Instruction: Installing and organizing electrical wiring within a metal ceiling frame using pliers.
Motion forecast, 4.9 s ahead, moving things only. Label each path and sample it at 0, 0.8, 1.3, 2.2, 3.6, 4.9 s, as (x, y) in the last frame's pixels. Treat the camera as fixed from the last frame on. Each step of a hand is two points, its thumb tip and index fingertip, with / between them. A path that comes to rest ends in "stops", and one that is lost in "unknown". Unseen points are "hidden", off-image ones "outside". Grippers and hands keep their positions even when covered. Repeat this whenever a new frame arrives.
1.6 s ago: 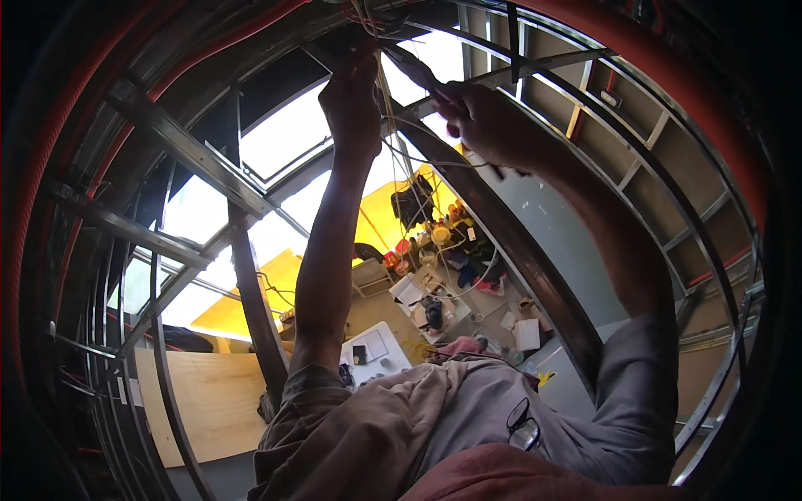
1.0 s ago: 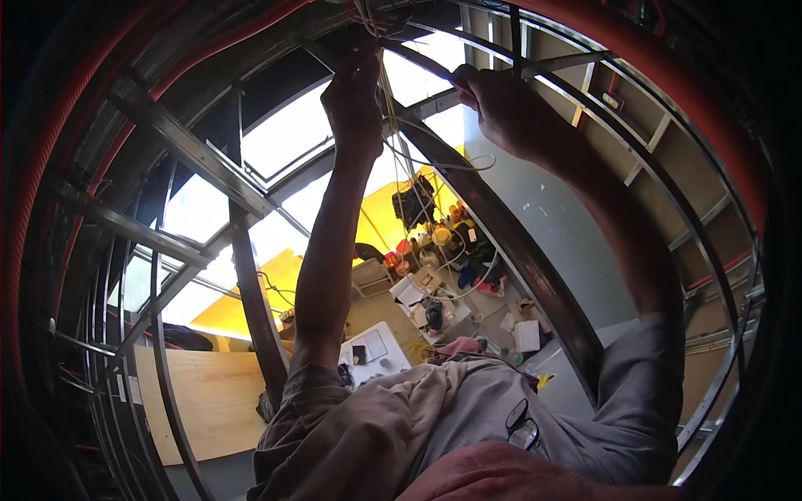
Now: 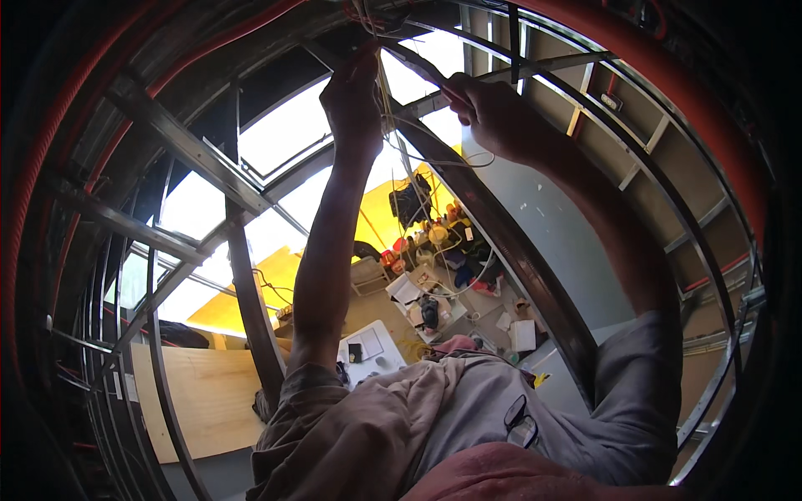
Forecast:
red and black handled pliers: (446, 86) (446, 83) (442, 91) (446, 82) (444, 93) (462, 35)
bundle of white and yellow electrical wires: (386, 115) (385, 119) (387, 117) (386, 123) (387, 126) (391, 134)
left hand: (382, 59)/(380, 42) (378, 59)/(378, 43) (374, 62)/(377, 48) (375, 67)/(374, 49) (373, 60)/(377, 52) (381, 54)/(384, 68)
right hand: (459, 103)/(453, 93) (464, 98)/(459, 91) (453, 109)/(449, 105) (466, 93)/(465, 85) (463, 117)/(460, 103) (476, 25)/(479, 30)

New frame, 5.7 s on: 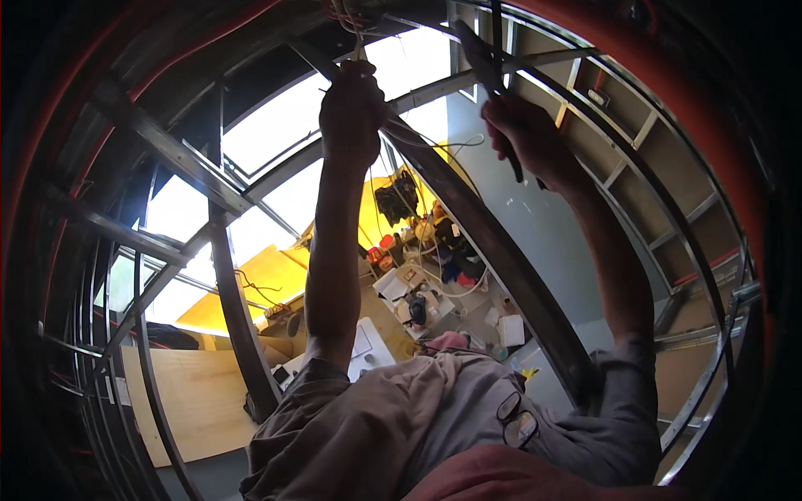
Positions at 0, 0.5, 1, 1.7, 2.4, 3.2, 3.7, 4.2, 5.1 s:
red and black handled pliers: (493, 85) (529, 229) (525, 275) (497, 259) stops
bundle of white and yellow electrical wires: (382, 125) (363, 134) (373, 134) (357, 118) (357, 98) stops
left hand: (361, 70)/(373, 72) (329, 66)/(331, 80) (339, 64)/(357, 67) (310, 71)/(332, 74) (316, 78)/(328, 56) (317, 75)/(315, 73) (317, 69)/(314, 74) (338, 80)/(345, 38) (331, 73)/(347, 75)
right hand: (489, 107)/(489, 122) (541, 245)/(537, 239) (526, 283)/(531, 253) (336, 46)/(332, 51) (333, 45)/(329, 51) (332, 55)/(329, 63) (338, 49)/(329, 54) (339, 48)/(331, 53) (342, 44)/(332, 49)

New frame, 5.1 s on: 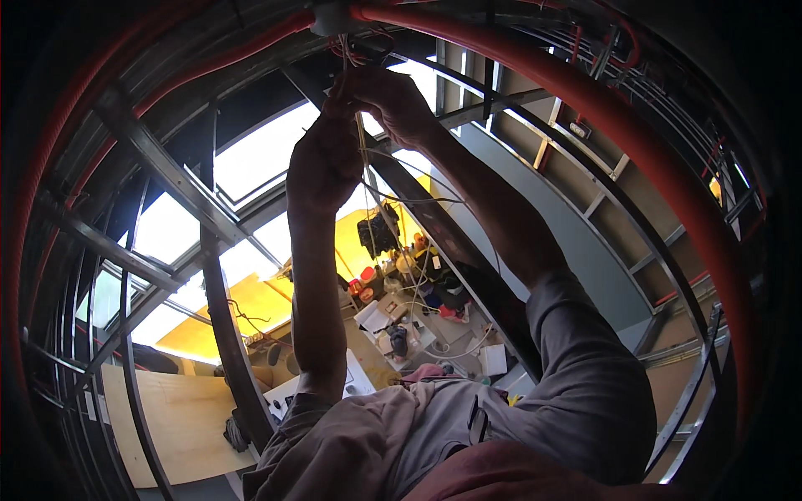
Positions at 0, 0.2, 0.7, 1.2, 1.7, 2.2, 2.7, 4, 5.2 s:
bundle of white and yellow electrical wires: (363, 140) (363, 140) (382, 152) (410, 176) (410, 187) (416, 185) (413, 164) (368, 156) (369, 148)
left hand: (336, 112)/(350, 115) (340, 115)/(353, 100) (362, 114)/(370, 113) (388, 119)/(384, 120) (367, 111)/(389, 116) (417, 127)/(412, 118) (411, 128)/(404, 117) (357, 77)/(351, 92) (368, 79)/(371, 84)
right hand: (351, 85)/(340, 88) (343, 88)/(338, 90) (356, 92)/(351, 91) (410, 174)/(406, 158) (413, 171)/(402, 173) (415, 173)/(409, 166) (425, 175)/(422, 158) (366, 125)/(375, 122) (390, 107)/(393, 129)

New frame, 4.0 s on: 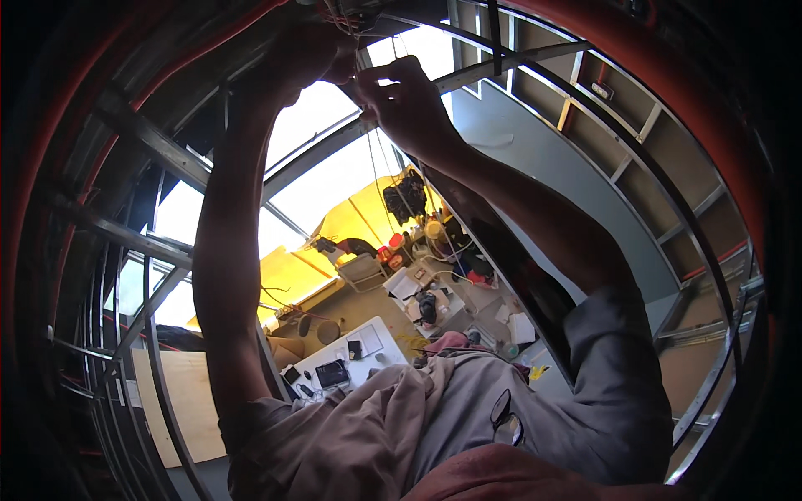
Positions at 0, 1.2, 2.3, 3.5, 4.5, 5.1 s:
bundle of white and yellow electrical wires: (371, 115) (370, 107) (370, 103) (378, 109) (378, 111) (369, 94)
left hand: (351, 38)/(348, 53) (362, 38)/(366, 43) (369, 29)/(362, 23) (377, 48)/(377, 43) (378, 69)/(364, 59) (329, 87)/(329, 79)
right hand: (366, 84)/(376, 81) (387, 63)/(392, 85) (400, 59)/(396, 63) (434, 63)/(411, 94) (404, 85)/(401, 76) (386, 49)/(389, 39)

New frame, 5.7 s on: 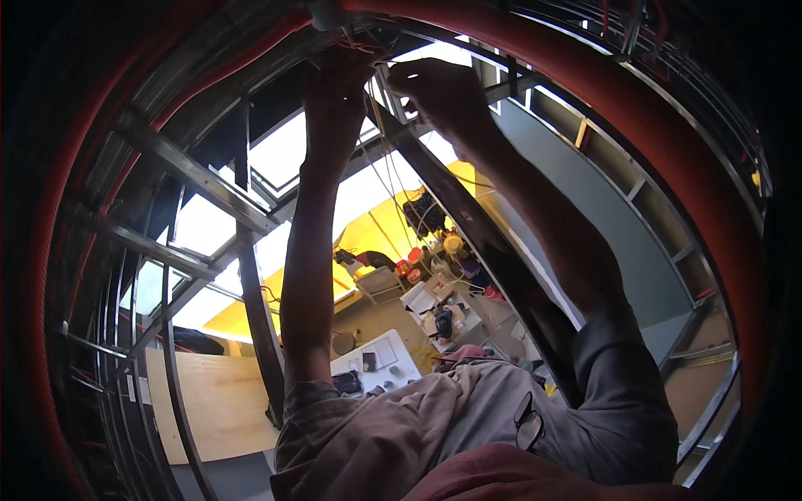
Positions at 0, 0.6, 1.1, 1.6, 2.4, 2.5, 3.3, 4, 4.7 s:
red and black handled pliers: (534, 303) (534, 303) (547, 317) (544, 317) (544, 317) (544, 317) (544, 317) (549, 320) (578, 244)
bundle of white and yellow electrical wires: (377, 113) (387, 129) (381, 130) (382, 136) (376, 123) (376, 121) (374, 117) (378, 125) (381, 125)
left hand: (368, 67)/(377, 52) (368, 62)/(381, 51) (370, 69)/(376, 59) (377, 62)/(386, 48) (383, 38)/(395, 32) (382, 38)/(394, 32) (375, 42)/(387, 41) (389, 37)/(398, 40) (384, 48)/(395, 51)
right hand: (392, 86)/(393, 74) (447, 115)/(455, 100) (559, 352)/(546, 290) (545, 327)/(553, 283) (409, 24)/(410, 33) (412, 23)/(412, 32) (405, 22)/(406, 27) (555, 334)/(553, 298) (610, 255)/(594, 239)

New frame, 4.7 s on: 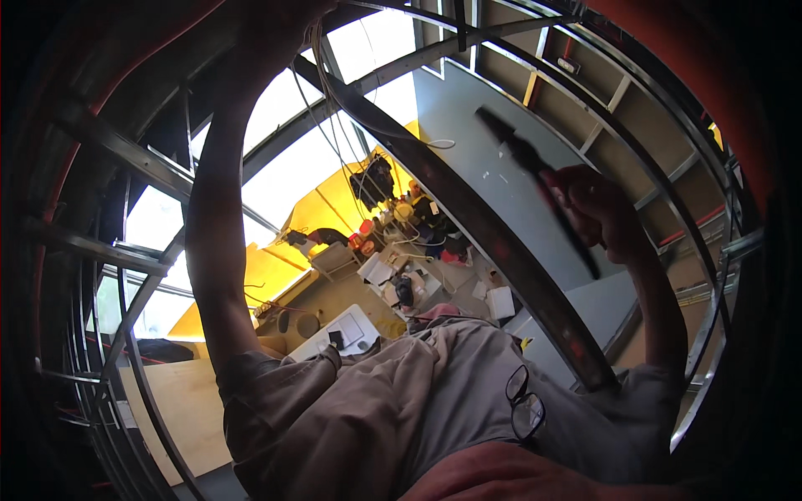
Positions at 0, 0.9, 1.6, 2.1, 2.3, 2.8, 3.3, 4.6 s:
red and black handled pliers: (543, 175) (428, 47) (418, 35) (428, 58) (431, 54) (423, 41) (443, 49) (435, 33)
left hand: (325, 0)/(336, 4) (310, 11)/(322, 8) (310, 14)/(320, 9) (313, 11)/(322, 10) (311, 13)/(320, 11) (313, 15)/(322, 12) (310, 14)/(323, 14) (317, 12)/(329, 9)
right hand: (576, 186)/(556, 173) (455, 44)/(430, 59) (444, 41)/(424, 62) (456, 66)/(440, 54) (457, 65)/(434, 67) (447, 59)/(428, 63) (469, 59)/(447, 59) (458, 56)/(439, 41)

